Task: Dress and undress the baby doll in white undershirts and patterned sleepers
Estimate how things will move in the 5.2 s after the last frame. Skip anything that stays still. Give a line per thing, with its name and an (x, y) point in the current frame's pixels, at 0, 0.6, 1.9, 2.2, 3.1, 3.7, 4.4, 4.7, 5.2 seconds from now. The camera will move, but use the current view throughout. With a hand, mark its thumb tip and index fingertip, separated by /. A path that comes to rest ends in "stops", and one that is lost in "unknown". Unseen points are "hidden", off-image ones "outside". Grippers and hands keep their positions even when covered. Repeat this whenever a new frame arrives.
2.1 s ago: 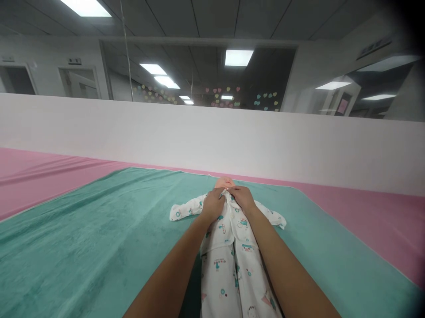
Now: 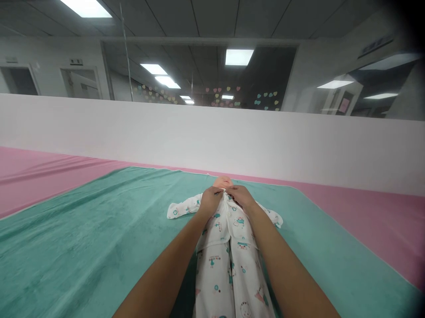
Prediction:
right hand: (227, 192)/(229, 196) (227, 193)/(229, 194) (226, 194)/(226, 192) (226, 195)/(224, 193) (229, 191)/(228, 194) (233, 224)/(223, 208) (227, 236)/(214, 228) stops

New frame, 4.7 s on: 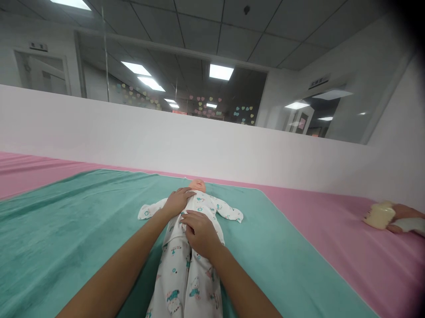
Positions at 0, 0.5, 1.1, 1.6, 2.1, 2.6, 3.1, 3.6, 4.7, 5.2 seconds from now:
left hand: (187, 197)/(196, 194) (190, 197)/(199, 193) (188, 197)/(195, 195) (188, 196)/(196, 190) (187, 199)/(196, 194) (186, 198)/(194, 193) (175, 207)/(174, 206) (176, 212)/(171, 223) (175, 212)/(172, 214) (168, 212)/(170, 209)
right hand: (190, 228)/(179, 223) (190, 227)/(179, 223) (191, 227)/(180, 223) (190, 227)/(179, 224) (188, 220)/(195, 203) (169, 247)/(175, 222) (155, 272)/(153, 279) (220, 216)/(218, 229) (216, 208)/(216, 221) (220, 206)/(219, 212)

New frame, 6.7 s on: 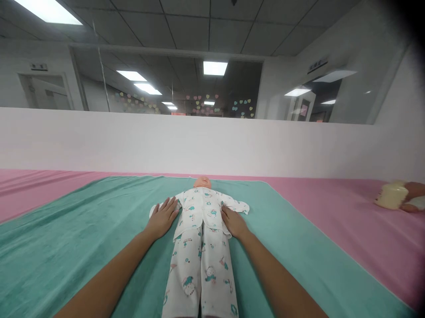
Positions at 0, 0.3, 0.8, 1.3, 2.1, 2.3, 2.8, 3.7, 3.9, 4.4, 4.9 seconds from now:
left hand: (178, 211)/(179, 200) (161, 205)/(160, 201) (157, 204)/(155, 203) (158, 205)/(155, 192) (148, 202)/(142, 192) (147, 204)/(141, 193) (152, 204)/(155, 199) (164, 209)/(162, 202) (165, 210)/(160, 203) (169, 234)/(183, 220) (182, 314)/(189, 278)
right hand: (220, 211)/(218, 211) (251, 203)/(249, 209) (245, 202)/(247, 209) (247, 202)/(249, 200) (250, 202)/(258, 189) (252, 204)/(259, 191) (249, 203)/(246, 199) (243, 210)/(244, 202) (249, 214)/(251, 206) (225, 237)/(228, 243) outside/(223, 284)

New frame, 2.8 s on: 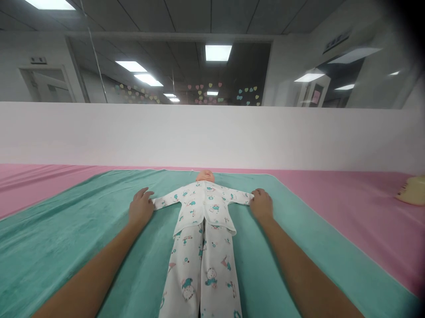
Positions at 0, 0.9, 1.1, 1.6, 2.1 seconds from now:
left hand: (152, 199)/(155, 193) (164, 204)/(162, 197) (165, 205)/(161, 197) (167, 231)/(183, 216) outside/(187, 283)
right hand: (254, 198)/(252, 194) (248, 205)/(249, 196) (255, 209)/(256, 200) (228, 236)/(231, 242) outside/(225, 291)

